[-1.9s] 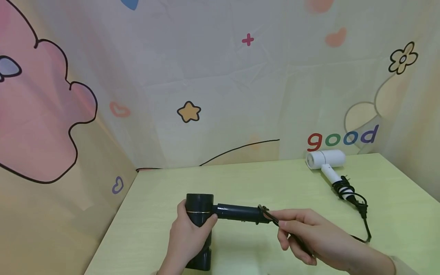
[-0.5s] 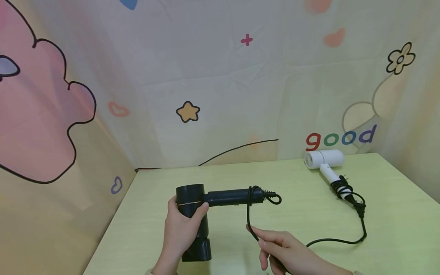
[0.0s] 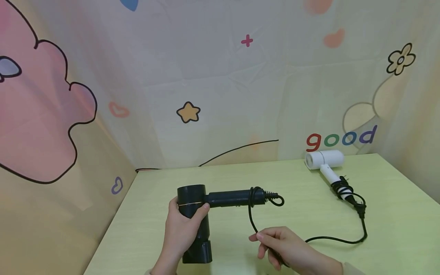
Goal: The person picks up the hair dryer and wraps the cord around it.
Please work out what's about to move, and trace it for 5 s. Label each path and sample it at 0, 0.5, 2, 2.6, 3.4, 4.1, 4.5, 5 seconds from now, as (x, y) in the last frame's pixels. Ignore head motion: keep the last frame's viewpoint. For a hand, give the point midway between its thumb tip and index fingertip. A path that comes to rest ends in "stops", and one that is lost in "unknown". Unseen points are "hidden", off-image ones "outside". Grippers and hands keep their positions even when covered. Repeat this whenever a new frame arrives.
black hair dryer: (210, 200) (209, 200) (224, 218) (223, 223) (225, 224) (223, 220) (220, 218) (218, 213)
left hand: (199, 194) (198, 195) (212, 204) (211, 208) (213, 208) (211, 206) (208, 206) (205, 202)
right hand: (253, 231) (256, 228) (264, 211) (272, 208) (277, 212) (266, 217) (263, 222) (260, 227)

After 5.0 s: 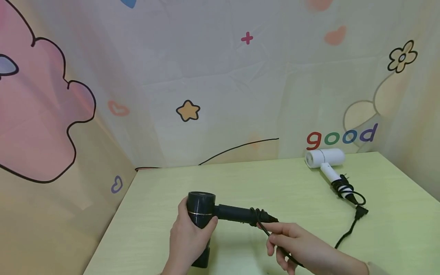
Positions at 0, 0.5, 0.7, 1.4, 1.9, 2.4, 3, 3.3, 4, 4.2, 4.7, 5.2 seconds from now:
black hair dryer: (218, 212) (209, 202) (208, 201) (212, 203) (218, 206) (222, 210) (224, 214) (225, 215) (226, 214) (226, 213) (223, 210) (220, 206)
left hand: (205, 201) (196, 196) (196, 195) (201, 196) (206, 198) (209, 200) (213, 202) (213, 203) (214, 202) (212, 200) (210, 198) (207, 196)
right hand: (261, 226) (253, 239) (251, 240) (250, 239) (257, 224) (268, 216) (269, 201) (270, 200) (268, 201) (267, 203) (264, 207) (263, 211)

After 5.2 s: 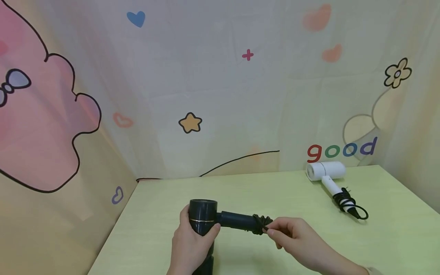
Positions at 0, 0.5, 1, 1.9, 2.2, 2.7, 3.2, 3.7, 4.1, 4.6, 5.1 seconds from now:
black hair dryer: (221, 218) (215, 213) (212, 210) (214, 212) (214, 211) (217, 214) (224, 223) (234, 240) (244, 252) (243, 254) (237, 243)
left hand: (208, 208) (202, 205) (200, 204) (203, 205) (203, 205) (207, 207) (213, 212) (222, 221) (231, 229) (230, 231) (224, 223)
right hand: (264, 225) (263, 237) (260, 245) (257, 236) (258, 234) (262, 226) (272, 220) (283, 207) (286, 200) (285, 194) (286, 195)

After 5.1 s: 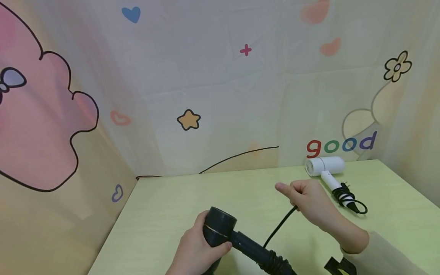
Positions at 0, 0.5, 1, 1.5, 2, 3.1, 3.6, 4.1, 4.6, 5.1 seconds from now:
black hair dryer: (236, 239) (225, 221) (208, 206) (204, 202) (204, 200) (204, 202) (208, 204) (211, 208) (219, 217) (228, 227)
left hand: (224, 220) (211, 209) (196, 199) (192, 197) (192, 196) (193, 198) (197, 199) (200, 202) (209, 207) (216, 212)
right hand: (285, 191) (276, 206) (262, 224) (255, 233) (248, 240) (248, 239) (256, 233) (264, 219) (270, 201) (271, 191)

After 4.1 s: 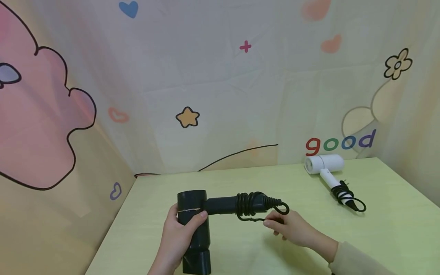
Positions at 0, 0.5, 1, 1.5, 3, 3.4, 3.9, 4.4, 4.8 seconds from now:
black hair dryer: (210, 206) (218, 215) (227, 225) (226, 225) (216, 210) (213, 207) (214, 207) (220, 213) (226, 221)
left hand: (199, 200) (208, 205) (215, 210) (214, 210) (204, 201) (202, 199) (203, 200) (209, 205) (214, 209)
right hand: (263, 217) (269, 199) (270, 189) (275, 185) (257, 227) (247, 236) (244, 235) (253, 223) (255, 219)

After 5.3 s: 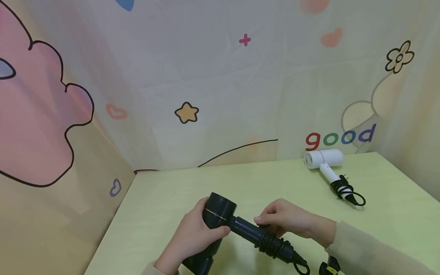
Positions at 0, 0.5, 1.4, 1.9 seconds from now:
black hair dryer: (236, 224) (247, 228) (287, 189) (298, 175)
left hand: (224, 207) (235, 207) (240, 202) (237, 214)
right hand: (257, 218) (257, 226) (289, 200) (299, 183)

